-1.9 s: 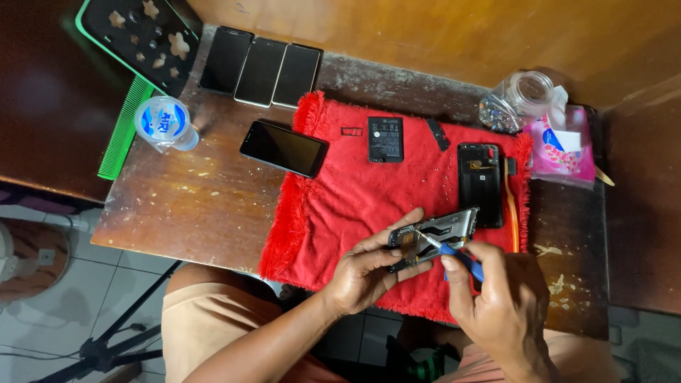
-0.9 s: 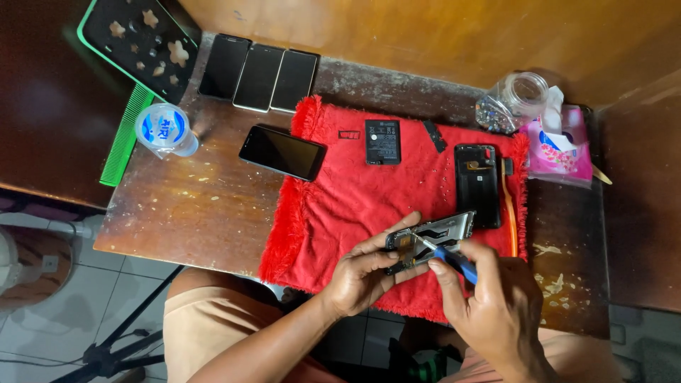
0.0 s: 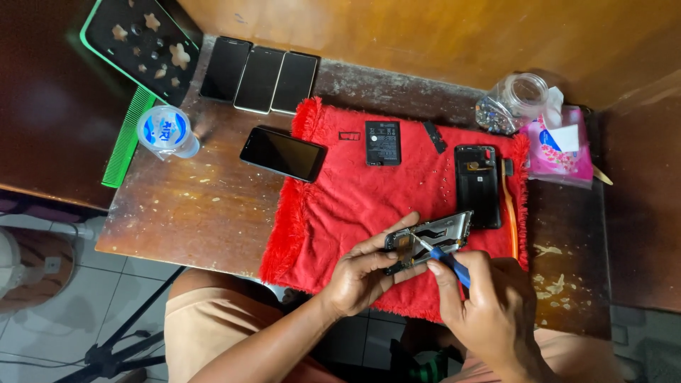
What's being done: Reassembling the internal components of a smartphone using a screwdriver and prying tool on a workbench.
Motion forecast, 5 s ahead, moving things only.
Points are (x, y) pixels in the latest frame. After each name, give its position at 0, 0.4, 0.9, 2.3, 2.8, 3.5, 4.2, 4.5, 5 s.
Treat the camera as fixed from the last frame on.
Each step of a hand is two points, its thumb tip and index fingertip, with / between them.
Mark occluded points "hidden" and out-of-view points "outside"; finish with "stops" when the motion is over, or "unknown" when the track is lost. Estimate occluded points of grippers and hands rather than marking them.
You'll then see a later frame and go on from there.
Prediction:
opened smartphone chassis with flex cables: (429, 240) (429, 242) (429, 242) (426, 238) (428, 238) (425, 234) (424, 232) (424, 229) (415, 216)
blue-handled screwdriver: (444, 259) (444, 260) (444, 259) (440, 257) (438, 260) (441, 256) (444, 264) (447, 263) (474, 250)
left hand: (397, 260)/(416, 218) (396, 260)/(416, 220) (397, 260)/(417, 220) (393, 260)/(413, 218) (397, 263)/(417, 222) (396, 262)/(414, 218) (398, 266)/(419, 221) (402, 265)/(420, 222) (380, 236)/(390, 193)
right hand: (436, 264)/(456, 262) (434, 265)/(459, 259) (432, 275)/(456, 241) (436, 264)/(443, 252) (439, 267)/(438, 255) (441, 263)/(450, 256) (441, 269)/(448, 265) (445, 270)/(447, 263) (466, 250)/(483, 224)

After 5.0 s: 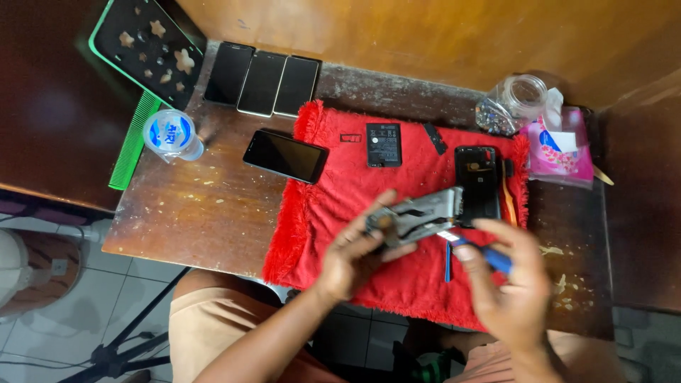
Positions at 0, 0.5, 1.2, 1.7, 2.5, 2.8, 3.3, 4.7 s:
opened smartphone chassis with flex cables: (416, 217) (358, 204) (375, 223) (393, 245) (423, 277) (422, 277) (423, 276) (424, 265)
blue-handled screwdriver: (475, 250) (495, 206) (481, 206) (486, 208) (461, 244) (460, 245) (460, 251) (467, 254)
left hand: (381, 237)/(391, 194) (326, 197)/(334, 170) (356, 219)/(365, 182) (376, 228)/(378, 193) (416, 253)/(421, 247) (415, 252)/(419, 250) (413, 250)/(418, 248) (415, 270)/(413, 211)
right hand: (467, 251)/(483, 224) (501, 202)/(497, 200) (484, 204)/(485, 201) (491, 207)/(491, 202) (470, 241)/(466, 237) (468, 244)/(466, 239) (465, 254)/(465, 244) (471, 259)/(469, 246)

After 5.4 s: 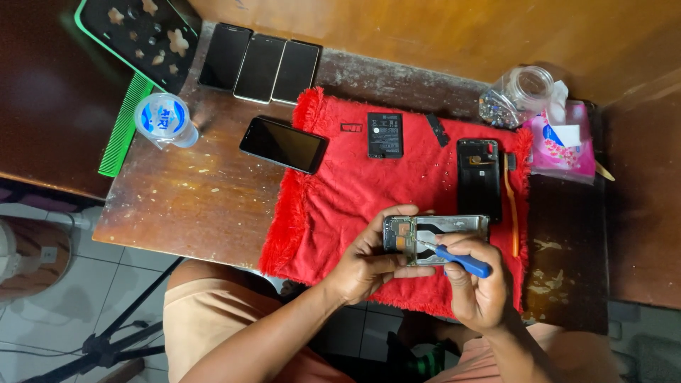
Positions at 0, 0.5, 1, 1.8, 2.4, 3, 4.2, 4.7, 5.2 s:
blue-handled screwdriver: (454, 257) (451, 256) (451, 255) (455, 254) (456, 254) (446, 260) (443, 259) stops
right hand: (453, 267)/(454, 250) (450, 265)/(451, 249) (451, 264)/(452, 249) (454, 261)/(453, 246) (455, 260)/(456, 245) (435, 264)/(449, 255) (443, 273)/(450, 256) (431, 268)/(457, 263) (436, 267)/(443, 249)

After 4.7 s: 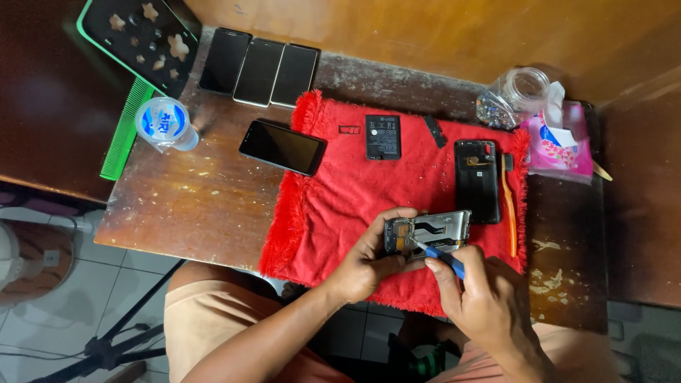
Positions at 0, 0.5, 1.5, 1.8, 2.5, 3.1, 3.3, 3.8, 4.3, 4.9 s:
right hand: (431, 267)/(456, 261) (435, 265)/(442, 248) (438, 271)/(454, 239) (439, 263)/(446, 261) (431, 269)/(452, 239) (433, 271)/(431, 259) (434, 266)/(434, 259) (423, 272)/(435, 248) (434, 267)/(440, 257) (433, 270)/(446, 241)

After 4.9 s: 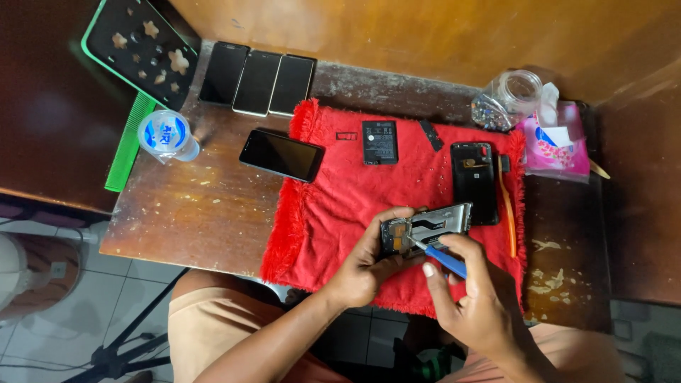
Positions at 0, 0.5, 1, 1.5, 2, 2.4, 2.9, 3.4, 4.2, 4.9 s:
opened smartphone chassis with flex cables: (426, 230) (427, 230) (429, 229) (390, 198) (357, 193) (357, 200) (352, 204) (362, 205) (388, 214) (396, 216)
blue-handled screwdriver: (438, 256) (436, 262) (436, 259) (517, 206) (498, 197) (476, 198) (434, 210) (448, 214) (441, 232) (443, 237)
left hand: (408, 258)/(412, 213) (403, 263)/(414, 216) (406, 261)/(409, 212) (361, 225)/(365, 186) (343, 209)/(333, 183) (358, 226)/(329, 189) (359, 236)/(357, 205) (376, 225)/(374, 209) (399, 232)/(400, 223) (396, 235)/(399, 228)
right hand: (430, 270)/(442, 241) (433, 270)/(436, 258) (431, 262)/(433, 256) (532, 202)/(526, 201) (508, 194)/(500, 188) (478, 194)/(474, 191) (432, 211)/(429, 204) (461, 214)/(451, 206) (458, 231)/(445, 223) (456, 242)/(443, 233)

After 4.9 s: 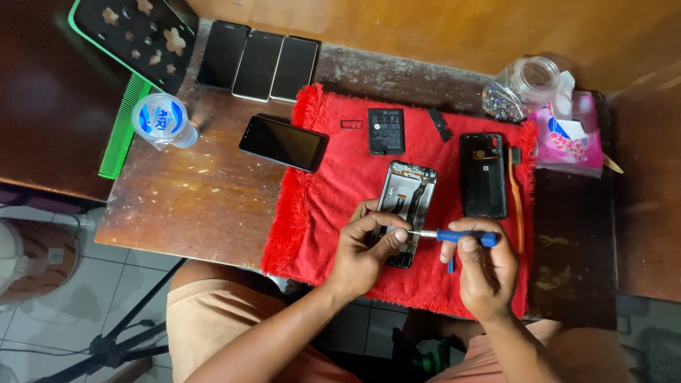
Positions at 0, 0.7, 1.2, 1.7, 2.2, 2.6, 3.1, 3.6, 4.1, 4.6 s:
opened smartphone chassis with flex cables: (404, 213) (407, 215) (413, 223) (413, 224) (412, 224) (413, 224) (405, 216) (396, 201) stops
blue-handled screwdriver: (454, 236) (453, 243) (452, 247) (452, 246) (449, 251) (446, 253) (476, 241) (465, 247) (461, 244) (457, 243)
left hand: (404, 232)/(407, 225) (404, 229)/(406, 226) (402, 228)/(405, 230) (403, 230)/(406, 232) (402, 229)/(405, 231) (403, 231)/(405, 232) (399, 228)/(392, 198) stops
right hand: (468, 242)/(454, 231) (460, 249)/(454, 236) (459, 256)/(454, 239) (459, 255)/(453, 239) (450, 258)/(446, 244) (447, 261)/(441, 245) (487, 253)/(480, 236) (464, 257)/(465, 238) (460, 255)/(462, 237) (457, 254)/(458, 235)

